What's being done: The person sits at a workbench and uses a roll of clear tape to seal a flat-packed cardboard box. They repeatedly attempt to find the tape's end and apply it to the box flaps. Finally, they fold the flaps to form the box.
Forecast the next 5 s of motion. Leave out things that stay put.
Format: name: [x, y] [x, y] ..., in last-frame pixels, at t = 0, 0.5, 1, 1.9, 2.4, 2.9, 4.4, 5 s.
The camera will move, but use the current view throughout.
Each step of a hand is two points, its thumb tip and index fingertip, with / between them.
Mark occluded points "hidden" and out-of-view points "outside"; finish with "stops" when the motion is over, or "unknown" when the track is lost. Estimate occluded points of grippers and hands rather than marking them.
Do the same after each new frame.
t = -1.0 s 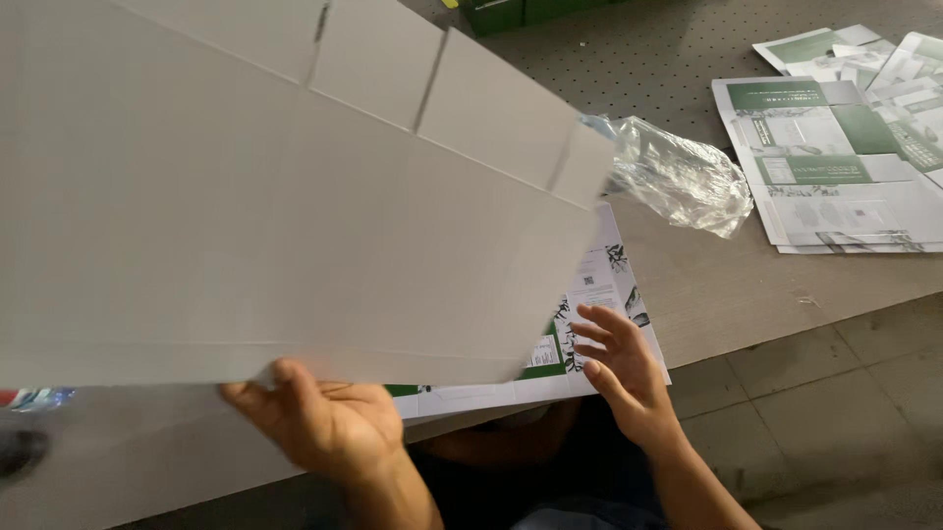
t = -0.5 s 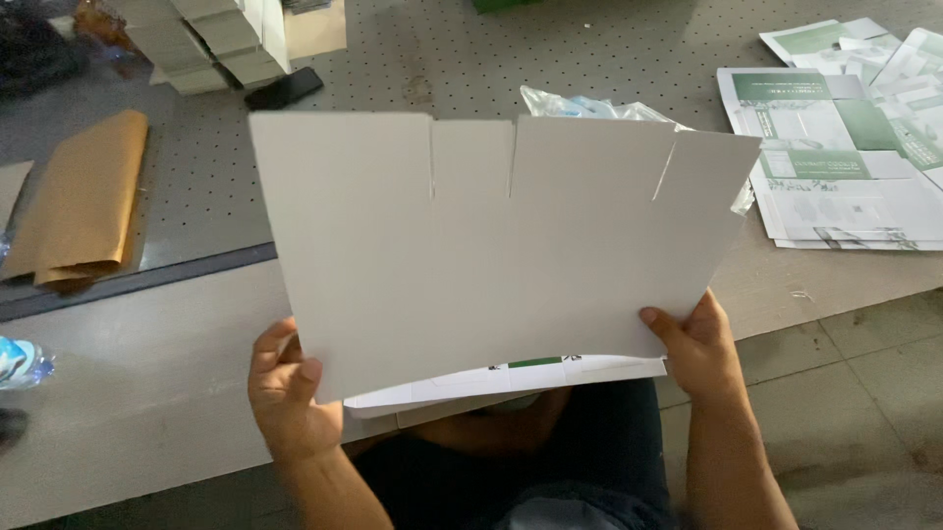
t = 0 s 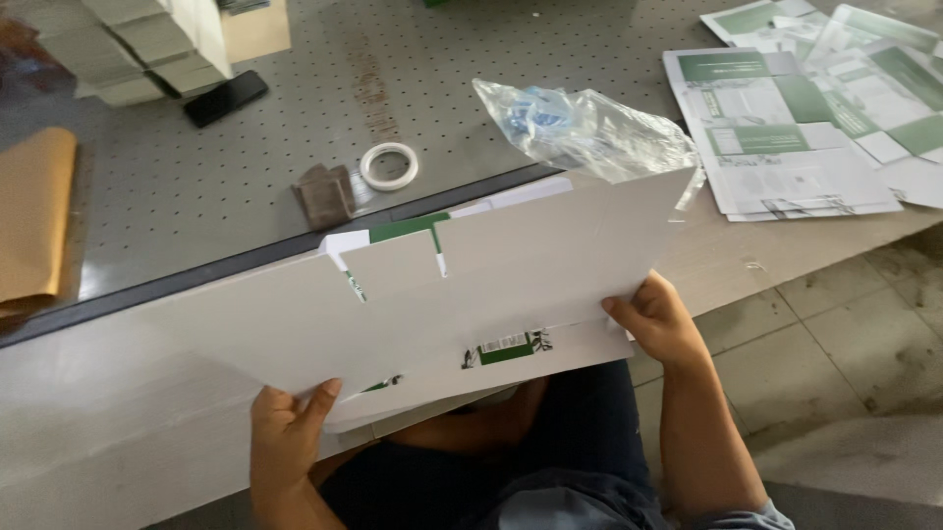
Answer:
white and green cardboard box blank: [449, 302] [448, 305] [414, 316] [430, 317] [478, 290] [480, 297] [473, 294] [436, 286]
left hand: [336, 380]/[331, 381] [352, 379]/[332, 334] [355, 380]/[333, 336] [351, 381]/[308, 325] [499, 329]/[444, 286] [493, 333]/[474, 297] [349, 340]/[368, 284] [345, 363]/[319, 336]
right hand: [608, 301]/[605, 284] [595, 297]/[599, 236] [470, 351]/[494, 282] [547, 298]/[533, 247] [538, 301]/[523, 249] [551, 298]/[538, 248] [587, 288]/[574, 249] [596, 294]/[588, 242]

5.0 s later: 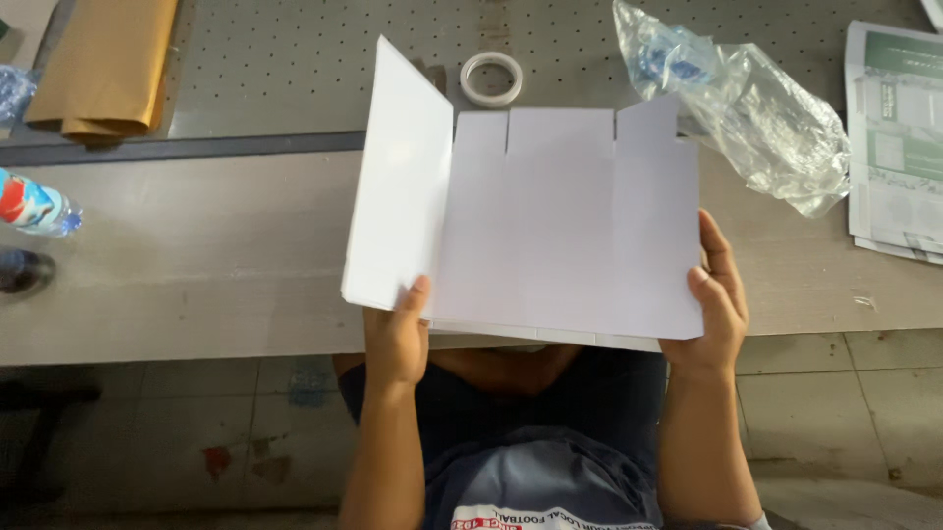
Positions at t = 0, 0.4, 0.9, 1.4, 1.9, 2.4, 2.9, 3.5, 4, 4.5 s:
white and green cardboard box blank: [528, 218] [540, 233] [583, 221] [602, 236] [607, 231] [519, 195] [552, 154] [542, 206] [550, 219] [548, 212]
left hand: [420, 268]/[396, 234] [472, 289]/[445, 238] [542, 301]/[545, 225] [601, 327]/[591, 246] [610, 329]/[593, 243] [451, 278]/[471, 269] [395, 285]/[369, 274] [406, 275]/[382, 228] [396, 277]/[390, 249] [517, 305]/[501, 275]
right hand: [697, 276]/[705, 217] [650, 279]/[657, 220] [653, 268]/[648, 216] [671, 273]/[672, 224] [675, 277]/[672, 232] [715, 270]/[725, 213] [751, 278]/[788, 260] [728, 273]/[724, 239] [624, 293]/[627, 289] [639, 285]/[614, 279]

